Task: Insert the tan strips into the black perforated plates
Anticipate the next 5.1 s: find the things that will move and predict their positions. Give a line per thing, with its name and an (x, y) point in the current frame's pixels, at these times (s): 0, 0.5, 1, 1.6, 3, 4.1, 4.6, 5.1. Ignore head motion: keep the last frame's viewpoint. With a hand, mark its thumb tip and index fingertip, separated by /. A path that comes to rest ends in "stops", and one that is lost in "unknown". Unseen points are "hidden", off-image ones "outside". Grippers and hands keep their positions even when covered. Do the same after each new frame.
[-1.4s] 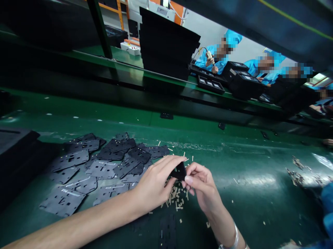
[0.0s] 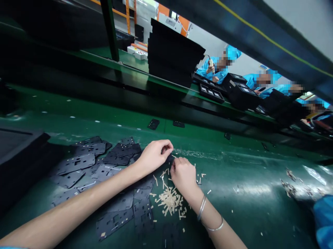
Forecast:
small tan adhesive strip: (173, 156) (185, 172) (186, 171) (187, 173) (186, 171) (185, 174) (187, 169) (184, 173)
left hand: (170, 150)/(172, 153) (187, 171)/(184, 175) (187, 171)/(186, 176) (189, 171)/(188, 177) (185, 171)/(187, 175) (184, 175)/(185, 181) (183, 169)/(185, 171) (182, 173)/(184, 179)
right hand: (176, 166)/(174, 167) (190, 176)/(184, 176) (189, 171)/(188, 174) (189, 172)/(188, 173) (193, 175)/(190, 173) (188, 179)/(184, 179) (193, 175)/(189, 172) (188, 178)/(183, 176)

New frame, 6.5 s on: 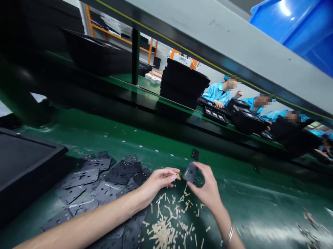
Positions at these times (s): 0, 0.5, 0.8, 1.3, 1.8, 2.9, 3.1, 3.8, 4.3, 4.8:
black perforated plate: (190, 173) (184, 232) (185, 237) (188, 220) (189, 222) (188, 219) (188, 219) (191, 217) (195, 226) (191, 214)
small tan adhesive strip: (178, 176) (188, 212) (188, 224) (199, 216) (191, 208) (190, 208) (190, 208) (192, 207) hidden hidden
left hand: (177, 176)/(179, 180) (187, 212)/(188, 216) (189, 223)/(187, 229) (187, 216)/(191, 196) (186, 217)/(178, 208) (185, 217)/(178, 210) (185, 217)/(178, 211) (188, 216)/(178, 207) (191, 230)/(187, 210) (183, 221)/(193, 200)
right hand: (191, 180)/(194, 163) (200, 221)/(199, 216) (195, 225)/(192, 227) (202, 217)/(203, 222) (192, 211)/(192, 215) (190, 210)/(191, 214) (190, 210)/(191, 213) (197, 205)/(193, 206) (194, 223)/(196, 224) (193, 220)/(194, 224)

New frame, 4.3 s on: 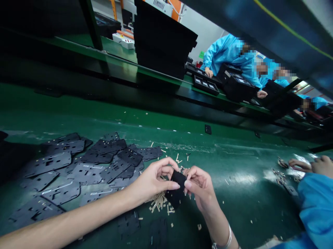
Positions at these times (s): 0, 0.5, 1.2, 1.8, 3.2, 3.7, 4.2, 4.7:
black perforated plate: (176, 187) (174, 176) (158, 120) (189, 123) stops
left hand: (182, 190)/(178, 174) (175, 184)/(183, 165) (158, 122)/(166, 108) (161, 184)/(175, 178) (160, 160)/(163, 158) (166, 169)/(168, 174) (163, 170)/(168, 175) (164, 170)/(167, 177)
right hand: (185, 183)/(188, 183) (184, 181)/(185, 184) (183, 170)/(182, 174) (189, 165)/(186, 167) (179, 159)/(177, 162) (171, 169)/(172, 171) (170, 171)/(166, 170) (176, 169)/(172, 170)

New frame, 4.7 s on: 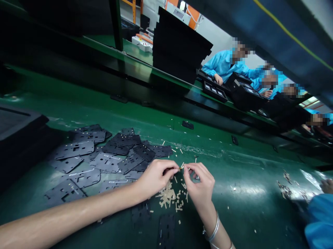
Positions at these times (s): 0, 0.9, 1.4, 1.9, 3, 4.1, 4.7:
black perforated plate: hidden hidden hidden hidden (193, 161) (191, 182) (192, 186)
small tan adhesive strip: (180, 168) (179, 166) (179, 174) (190, 167) (203, 160) (194, 171) (195, 171)
left hand: (177, 168)/(179, 175) (178, 167)/(177, 173) (179, 175)/(172, 178) (173, 137)/(174, 136) (194, 163)/(192, 160) (191, 188)/(191, 187) (191, 192)/(191, 192)
right hand: (188, 168)/(184, 169) (191, 168)/(187, 167) (183, 178)/(180, 177) (193, 169)/(192, 172) (203, 164)/(201, 166) (196, 173)/(195, 176) (196, 173)/(197, 175)

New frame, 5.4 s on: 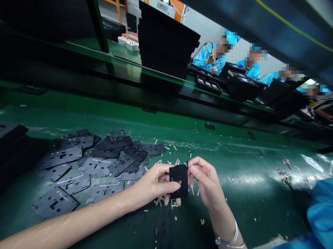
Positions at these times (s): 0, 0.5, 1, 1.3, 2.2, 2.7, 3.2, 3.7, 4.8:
black perforated plate: (178, 181) (181, 171) (178, 168) (177, 166) (192, 119) stops
black perforated plate: (149, 109) (149, 109) (149, 109) (149, 109) (162, 115) (164, 117) (143, 170) hidden hidden
left hand: (187, 187)/(188, 186) (186, 183)/(184, 163) (178, 176)/(181, 160) (173, 173)/(182, 157) (174, 111)/(177, 103) (165, 120)/(162, 116) (141, 172)/(147, 159) (172, 164)/(176, 167) (177, 176)/(178, 177)
right hand: (191, 167)/(188, 168) (189, 171)/(191, 173) (189, 173)/(191, 177) (186, 176)/(189, 180) (192, 157)/(191, 167) (185, 162)/(184, 168) (189, 183)/(185, 181) (189, 182)/(185, 182) (180, 174)/(181, 175)

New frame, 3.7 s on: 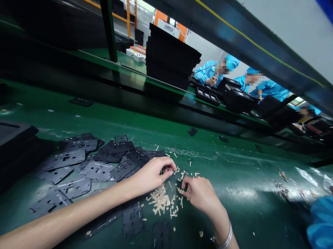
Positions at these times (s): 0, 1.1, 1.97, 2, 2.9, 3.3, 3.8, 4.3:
small tan adhesive strip: hidden (178, 181) (173, 176) (173, 176) (177, 171) (177, 170) (176, 172) (175, 168)
left hand: (173, 172)/(176, 175) (178, 183)/(178, 185) (174, 177)/(178, 168) (174, 177)/(179, 168) (179, 172)/(177, 177) (175, 173)/(177, 178) (172, 174)/(176, 180) (175, 167)/(174, 173)
right hand: (188, 191)/(184, 190) (180, 182)/(181, 183) (178, 179)/(174, 180) (176, 179)/(172, 181) (180, 172)/(178, 174) (181, 173)/(178, 173) (180, 177)/(175, 177) (185, 171)/(180, 172)

